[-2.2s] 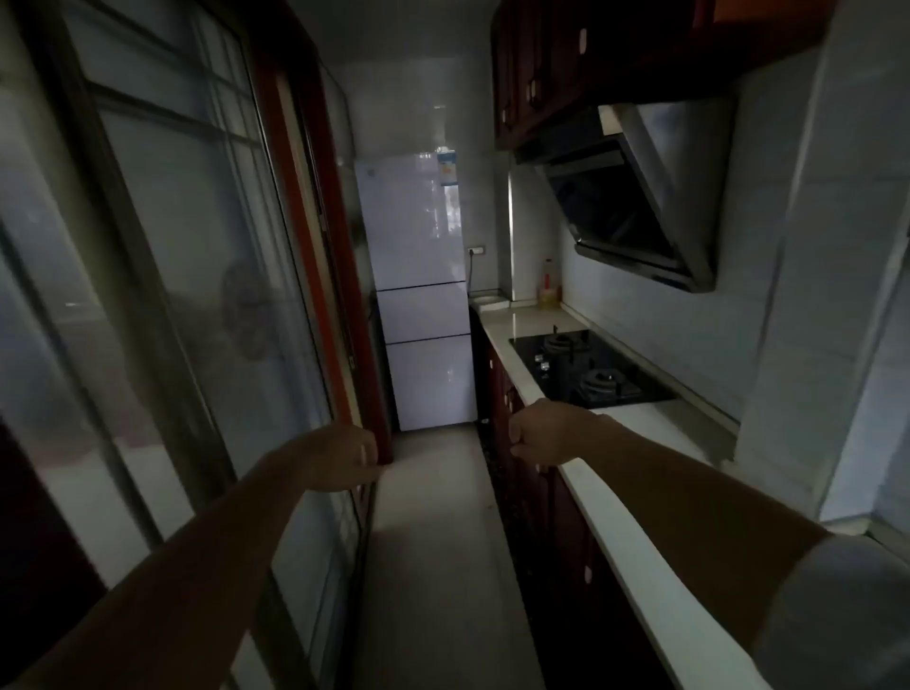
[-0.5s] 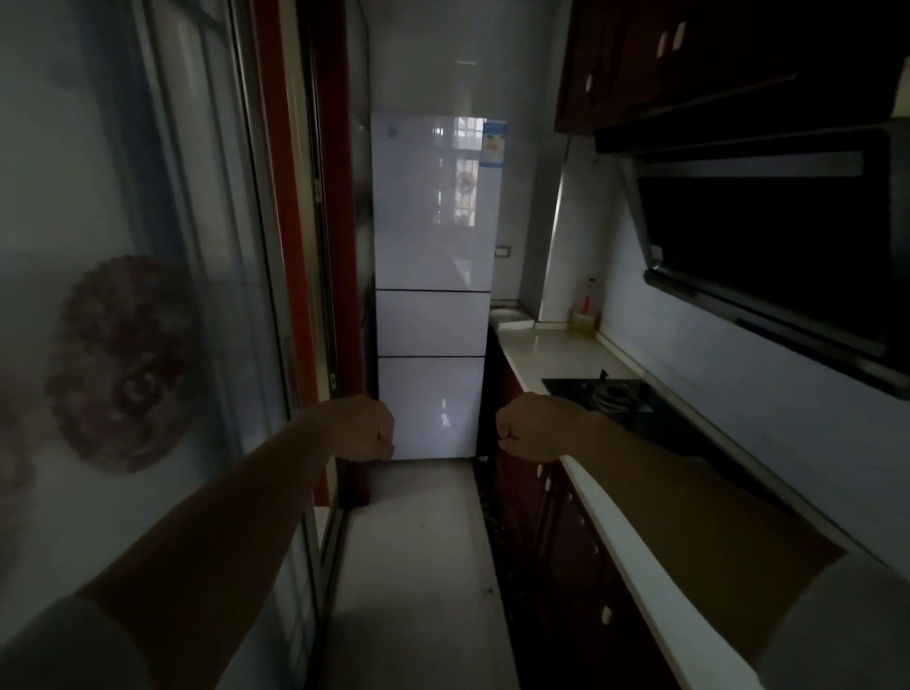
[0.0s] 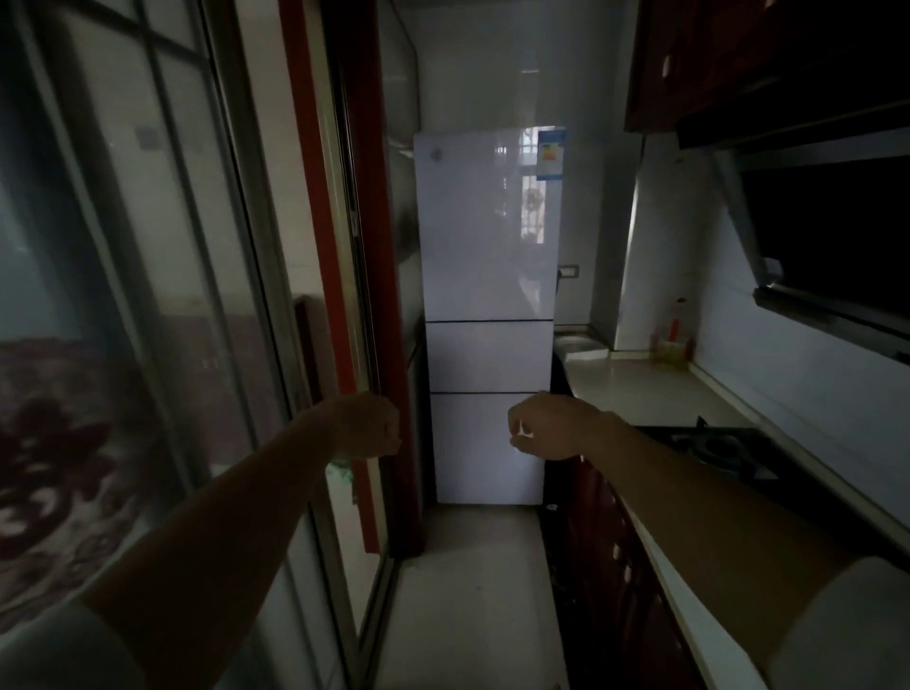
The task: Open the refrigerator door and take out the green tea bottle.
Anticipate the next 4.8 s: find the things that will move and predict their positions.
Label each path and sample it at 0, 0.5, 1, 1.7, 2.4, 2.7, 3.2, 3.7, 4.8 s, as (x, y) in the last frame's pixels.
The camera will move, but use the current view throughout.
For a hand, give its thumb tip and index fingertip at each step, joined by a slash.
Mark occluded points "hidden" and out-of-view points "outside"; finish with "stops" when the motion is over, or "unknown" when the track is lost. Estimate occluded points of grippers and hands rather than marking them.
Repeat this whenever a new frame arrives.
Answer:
left hand: (394, 451)/(384, 449) (437, 398)/(431, 395) (446, 342)/(438, 346) (428, 335)/(426, 336) (447, 308)/(440, 312) (443, 304)/(437, 306) (433, 290)/(426, 287) (433, 272)/(415, 263) (435, 269)/(425, 266)
right hand: (511, 437)/(515, 432) (535, 395)/(538, 393) (523, 340)/(528, 339) (482, 332)/(486, 332) (494, 305)/(500, 309) (490, 301)/(494, 304) (453, 283)/(455, 283) (427, 255)/(427, 253) (419, 248)/(420, 245)

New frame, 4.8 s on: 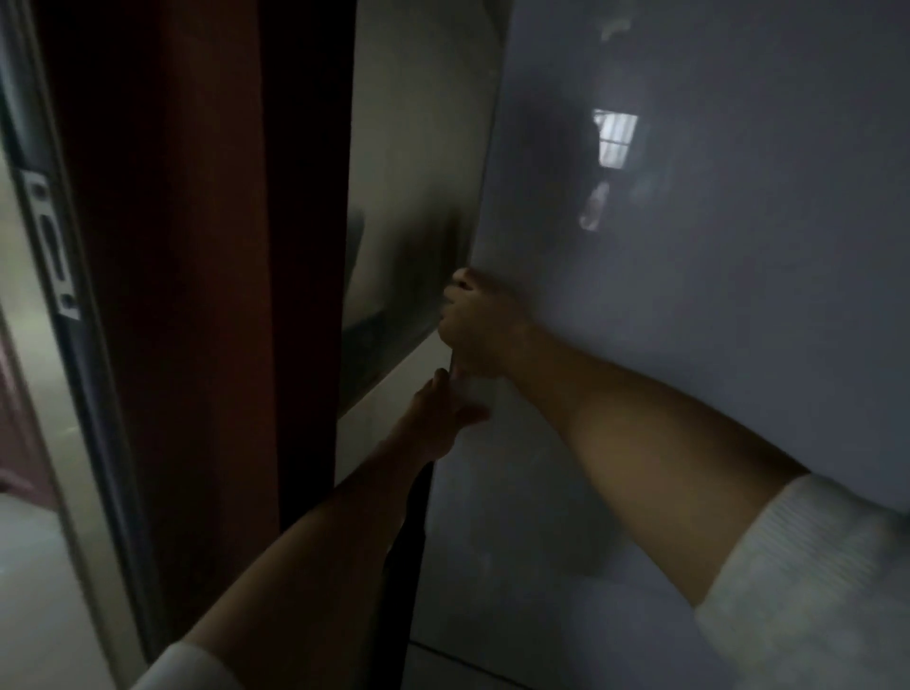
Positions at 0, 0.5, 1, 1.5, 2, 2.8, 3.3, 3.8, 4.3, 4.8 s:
white upper refrigerator door: (690, 320) (693, 369) outside outside outside outside outside outside outside outside
left hand: (487, 408)/(463, 383) (502, 501)/(452, 461) outside/(551, 592) unknown
right hand: (453, 344)/(460, 335) (489, 461)/(492, 439) outside/(583, 630) unknown

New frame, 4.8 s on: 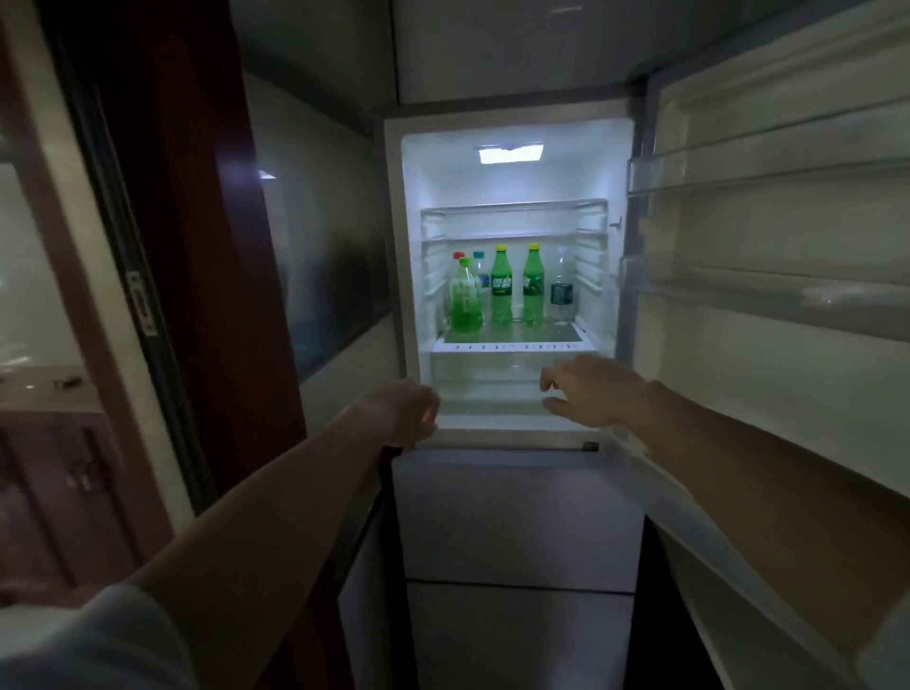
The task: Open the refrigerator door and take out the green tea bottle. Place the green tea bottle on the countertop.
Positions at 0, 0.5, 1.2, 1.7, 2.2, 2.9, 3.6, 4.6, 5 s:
green tea bottle: (465, 300) (465, 300) (465, 300) (465, 297) (471, 301) (486, 309) (470, 395) outside hidden
left hand: (433, 418)/(426, 419) (465, 356)/(459, 354) (472, 305)/(444, 289) (480, 296)/(454, 277) (482, 293)/(464, 281) (490, 295)/(477, 285) (479, 372)/(465, 371) outside/(757, 677) unknown
right hand: (542, 398)/(542, 385) (530, 355)/(531, 351) (497, 321)/(501, 317) (488, 314)/(492, 310) (479, 317)/(483, 309) (492, 324)/(497, 318) (488, 412)/(491, 403) outside unknown

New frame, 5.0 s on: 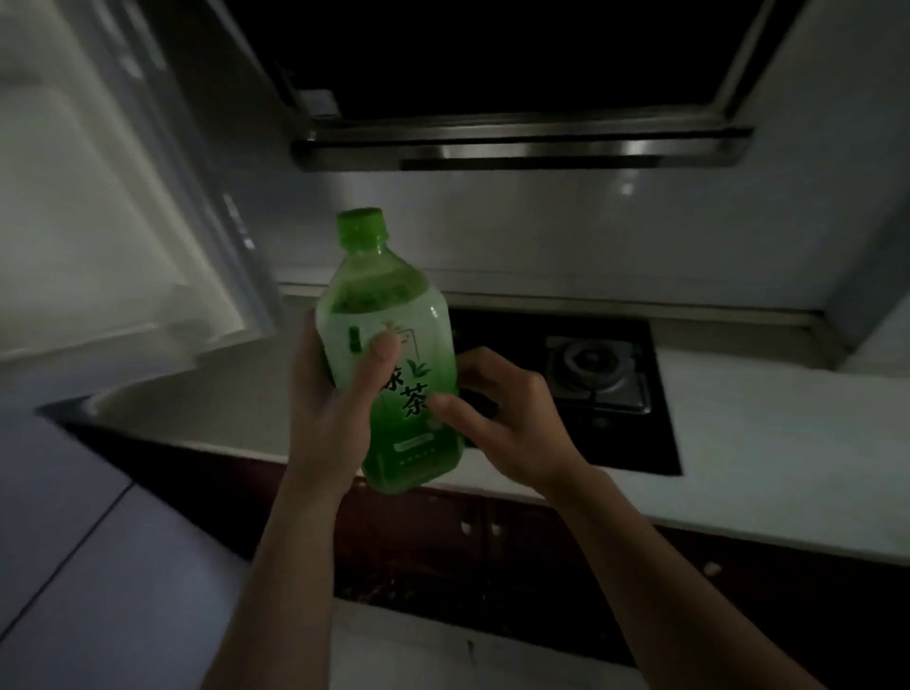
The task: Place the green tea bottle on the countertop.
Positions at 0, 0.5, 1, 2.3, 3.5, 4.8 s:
green tea bottle: (391, 359) (733, 323) outside outside outside outside
left hand: (391, 330)/(383, 308) (751, 302)/(737, 269) outside outside outside (901, 404)/(884, 401)
right hand: (432, 394)/(438, 376) (751, 371)/(757, 361) outside outside outside outside

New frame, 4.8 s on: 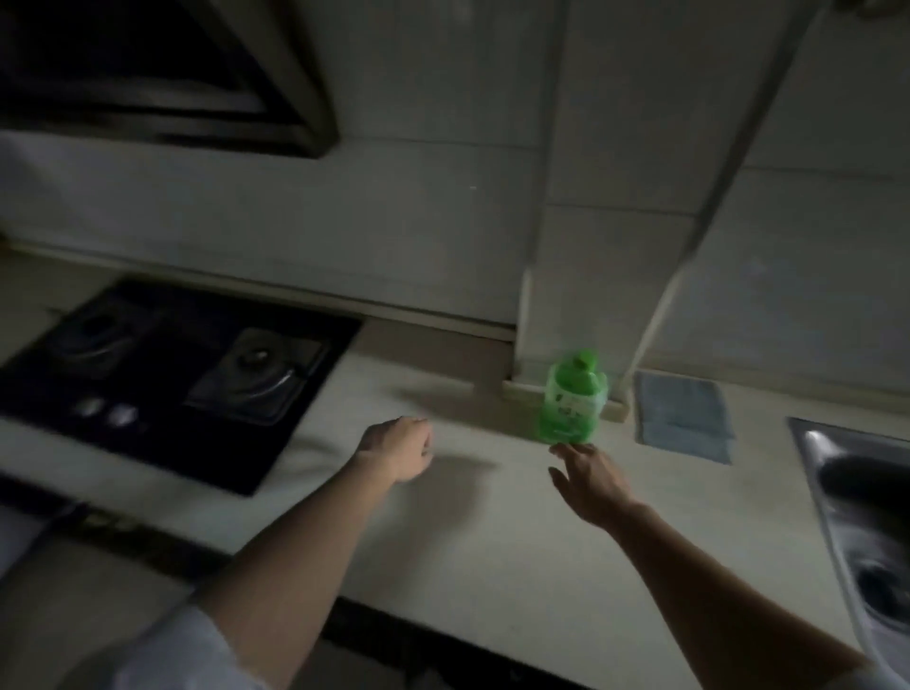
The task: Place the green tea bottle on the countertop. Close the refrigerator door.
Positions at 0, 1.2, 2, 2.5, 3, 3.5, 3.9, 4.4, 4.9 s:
left hand: (431, 451)/(427, 445) outside outside outside outside outside outside outside outside
right hand: (555, 477)/(559, 458) outside outside outside outside outside outside outside outside

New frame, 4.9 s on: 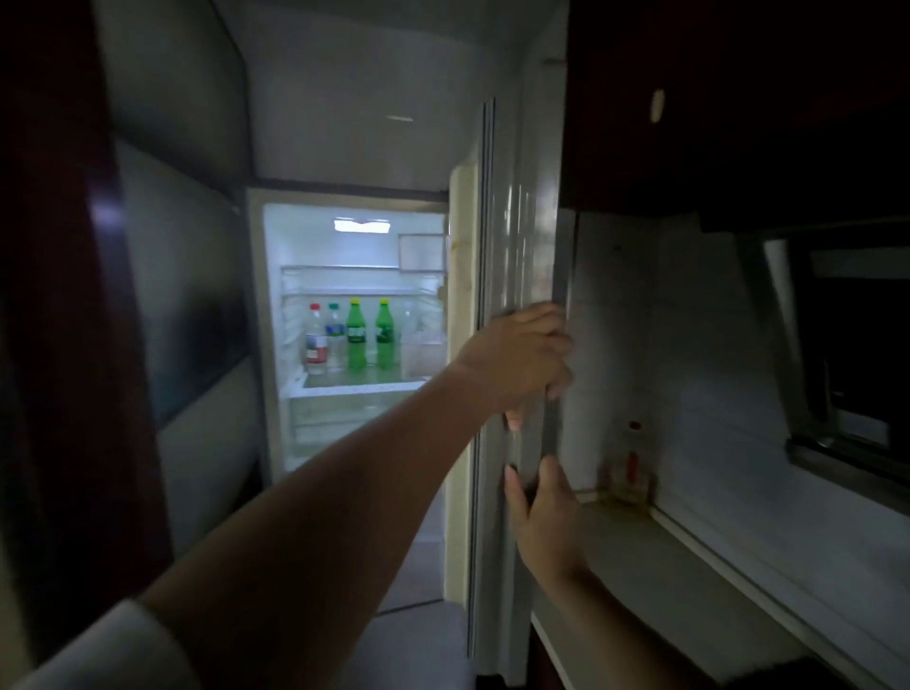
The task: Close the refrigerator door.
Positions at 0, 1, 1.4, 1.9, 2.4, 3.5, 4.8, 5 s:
white upper refrigerator door: (498, 363) (423, 335) (392, 340) (400, 348) (378, 335) (363, 315) (388, 321) (388, 321)
left hand: (557, 410)/(543, 397) (348, 306)/(342, 244) (280, 280)/(262, 214) (279, 295)/(263, 229) (263, 296)/(232, 238) (272, 282)/(237, 248) (271, 291)/(267, 270) (319, 329)/(312, 327)
right hand: (511, 469)/(527, 486) (342, 455)/(317, 412) (282, 409)/(250, 377) (240, 394)/(233, 386) (239, 387)/(241, 386) (236, 359)/(235, 356) (264, 377)/(254, 348) (317, 394)/(318, 389)

